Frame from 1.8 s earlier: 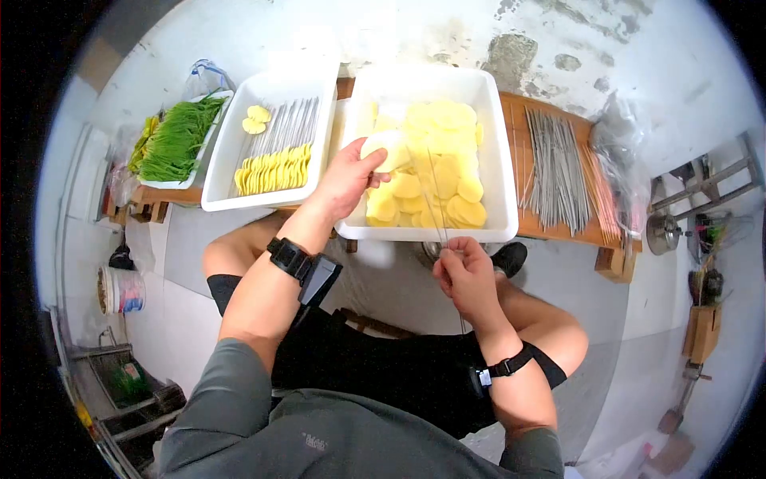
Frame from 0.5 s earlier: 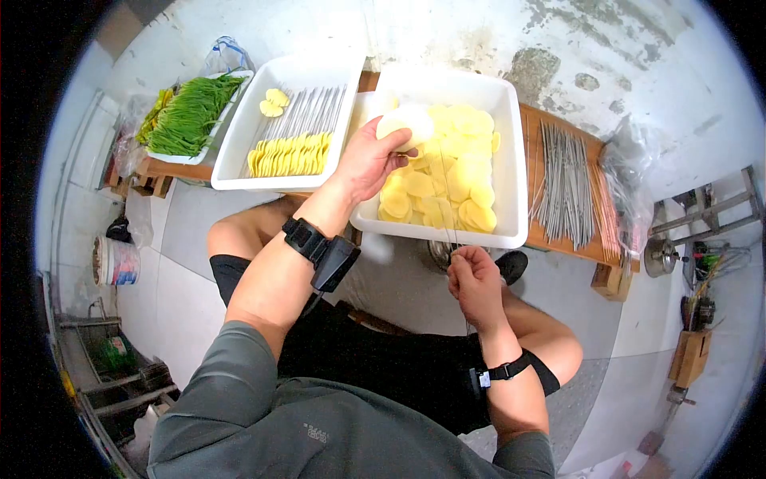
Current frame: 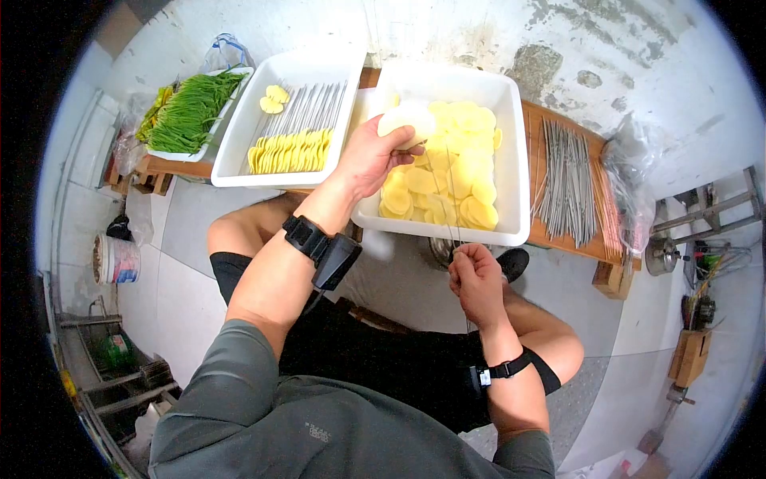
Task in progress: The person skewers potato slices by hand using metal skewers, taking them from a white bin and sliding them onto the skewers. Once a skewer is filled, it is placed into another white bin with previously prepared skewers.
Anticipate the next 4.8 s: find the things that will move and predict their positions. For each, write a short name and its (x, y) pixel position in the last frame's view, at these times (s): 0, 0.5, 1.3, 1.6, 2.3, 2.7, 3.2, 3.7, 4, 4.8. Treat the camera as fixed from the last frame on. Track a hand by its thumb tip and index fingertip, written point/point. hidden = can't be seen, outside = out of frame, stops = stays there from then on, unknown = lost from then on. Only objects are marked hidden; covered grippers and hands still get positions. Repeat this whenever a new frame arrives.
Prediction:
yellow potato slice: (410, 122) (413, 124) (430, 138) (433, 155) (445, 197) (445, 192) (444, 192) (443, 193) (443, 194) (450, 189)
yellow potato slice: (400, 125) (402, 126) (419, 138) (425, 152) (428, 153) (430, 152) (437, 157) stops
left hand: (412, 125)/(417, 117) (414, 130)/(418, 123) (429, 139)/(428, 129) (440, 157)/(435, 138) (442, 160)/(439, 144) (441, 157)/(440, 147) (443, 161)/(446, 152) (445, 161)/(451, 151) (444, 163)/(451, 155) (439, 170)/(447, 172)
right hand: (456, 251)/(454, 252) (454, 252)/(451, 255) (454, 247)/(450, 251) (457, 242)/(453, 248) (460, 237)/(457, 242) (459, 234)/(456, 238) stops

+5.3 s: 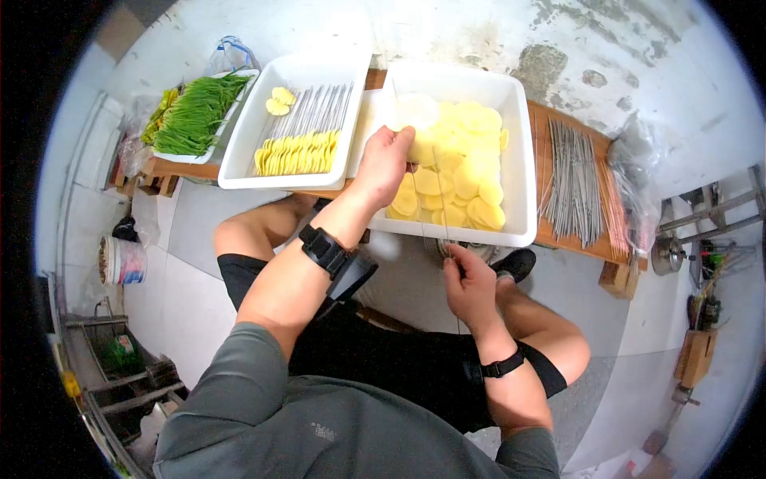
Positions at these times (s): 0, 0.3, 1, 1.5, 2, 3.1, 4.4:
yellow potato slice: (423, 148) (421, 146) (423, 145) (425, 145) (423, 144) (428, 158) (437, 177)
yellow potato slice: (414, 113) (411, 110) (412, 109) (414, 111) (411, 111) (417, 120) (431, 142)
left hand: (412, 127)/(424, 126) (412, 124)/(422, 125) (416, 125)/(423, 126) (419, 128)/(422, 126) (418, 128)/(419, 124) (423, 135)/(428, 118) (430, 135)/(443, 130)
right hand: (449, 258)/(450, 245) (447, 258)/(447, 245) (446, 259)/(444, 250) (441, 260)/(441, 251) (442, 258)/(439, 253) (442, 251)/(444, 241) (452, 243)/(452, 237)

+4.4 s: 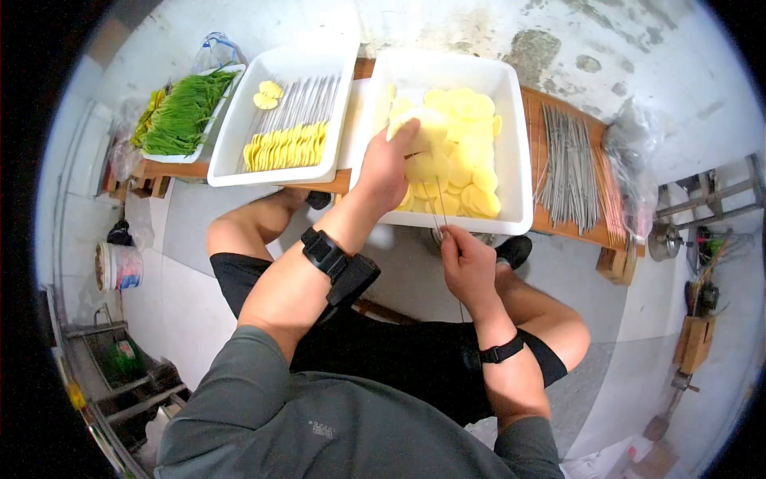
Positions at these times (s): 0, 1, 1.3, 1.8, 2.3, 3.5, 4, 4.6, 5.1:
pair of metal skewers: (437, 208) (433, 211) (431, 210) (433, 217) (430, 214) (425, 217) (306, 129) hidden hidden
yellow potato slice: (429, 165) (425, 176) (423, 177) (429, 193) (427, 182) (428, 187) (314, 94) (269, 102) (275, 106)
yellow potato slice: (421, 129) (420, 138) (418, 138) (432, 157) (429, 146) (429, 152) (315, 66) (274, 85) (276, 91)
left hand: (420, 122)/(433, 117) (414, 122)/(431, 125) (409, 122)/(426, 123) (425, 140)/(437, 141) (420, 127)/(428, 132) (414, 133)/(421, 136) (314, 76)/(315, 80) (271, 87)/(266, 92) (274, 96)/(264, 85)
right hand: (446, 233)/(446, 226) (440, 237)/(440, 228) (439, 234)/(439, 226) (439, 226)/(436, 224) (429, 232)/(433, 228) (431, 223)/(426, 229) (421, 220)/(418, 218) (407, 219)/(405, 220) (407, 222)/(406, 222)

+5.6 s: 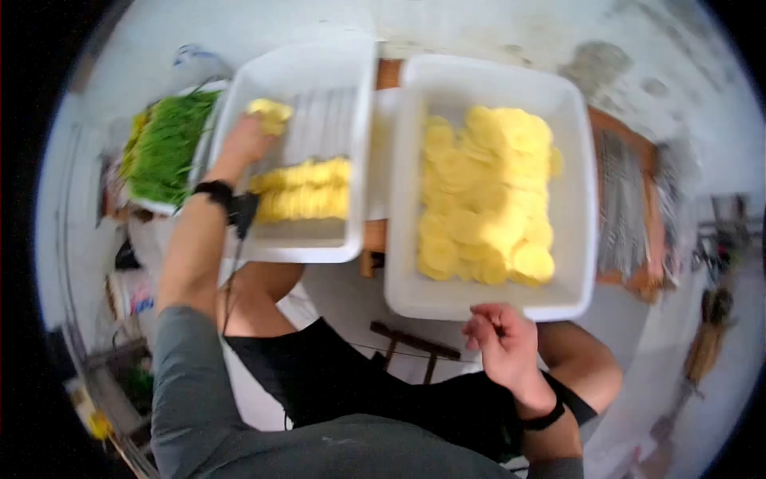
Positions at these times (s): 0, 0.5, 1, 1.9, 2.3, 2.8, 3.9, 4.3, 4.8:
bunch of metal skewers: hidden hidden (593, 201) (593, 205) (594, 301) (564, 322) (643, 234) (642, 237) (631, 236)
left hand: (273, 132)/(263, 120) (429, 220)/(429, 182) (480, 322)/(485, 296) (458, 314)/(460, 299) (536, 329)/(522, 309) (552, 345)/(544, 327) (463, 180)/(455, 146) (453, 142)/(450, 125) (456, 152)/(446, 129)
right hand: (478, 315)/(475, 311) (617, 235)/(618, 237) (575, 236)/(577, 230) (598, 231)/(595, 226) (591, 339)/(577, 345) (561, 357)/(554, 356) (642, 275)/(640, 276) (643, 280)/(641, 276) (633, 283)/(631, 281)

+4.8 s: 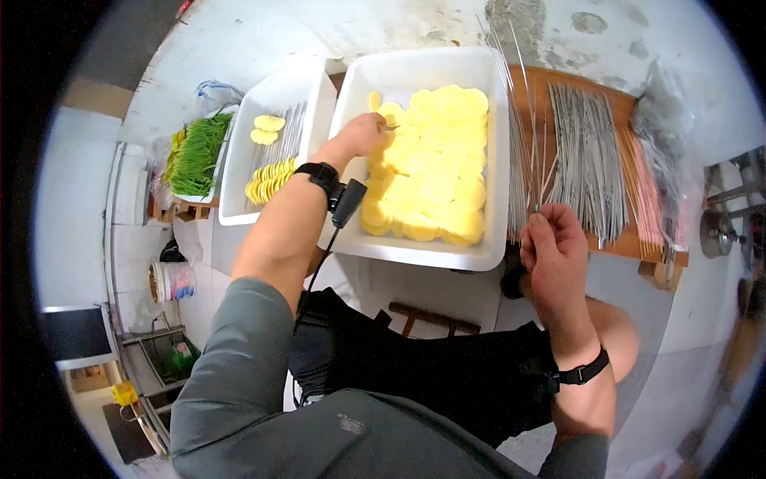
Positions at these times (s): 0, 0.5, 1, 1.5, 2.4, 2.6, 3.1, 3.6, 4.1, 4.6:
bunch of metal skewers: (527, 162) (529, 163) (498, 186) (500, 202) (520, 199) (524, 193) (520, 186) (522, 184) (513, 200) (471, 221)
small round potato slice: (384, 138) (392, 134) (381, 121) (337, 182) (379, 158) (388, 146) hidden hidden hidden hidden
oval potato slice: hidden hidden hidden hidden hidden hidden hidden hidden (426, 135) (369, 139)
left hand: (385, 131)/(381, 115) (392, 133)/(385, 128) (378, 118)/(377, 117) (335, 181)/(333, 179) (379, 158)/(379, 151) (385, 149)/(383, 136) (401, 150)/(393, 122) (462, 156)/(444, 144) (425, 131)/(425, 134) (375, 139)/(377, 128)
right hand: (533, 213)/(535, 212) (535, 214)/(536, 214) (501, 234)/(505, 234) (499, 249)/(496, 246) (518, 238)/(515, 245) (527, 235)/(524, 242) (524, 234)/(523, 239) (522, 231)/(521, 236) (510, 240)/(510, 243) (473, 267)/(474, 265)

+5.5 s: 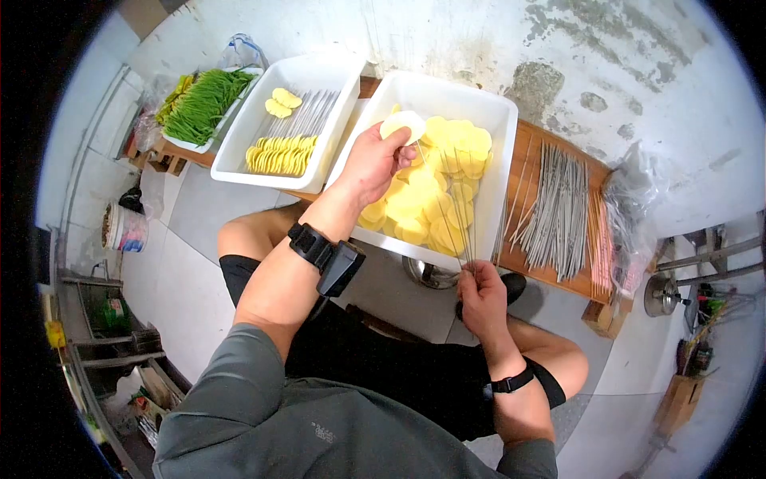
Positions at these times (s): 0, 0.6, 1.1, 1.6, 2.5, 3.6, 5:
bunch of metal skewers: (462, 230) (462, 229) (466, 229) (463, 230) (504, 223) (504, 223) (476, 231)
oval potato slice: (402, 127) (410, 140) (413, 139) (421, 149) (489, 196) (485, 198) (454, 214)
left hand: (409, 126)/(413, 123) (418, 138)/(420, 135) (419, 135)/(417, 128) (425, 143)/(423, 140) (401, 139)/(396, 136) (403, 148)/(404, 131) (412, 127)/(411, 121)
right hand: (464, 270)/(464, 268) (462, 269)/(462, 267) (461, 266)/(461, 265) (457, 267)/(458, 266) (497, 246)/(493, 249) (494, 250)/(490, 250) (470, 266)/(470, 265)

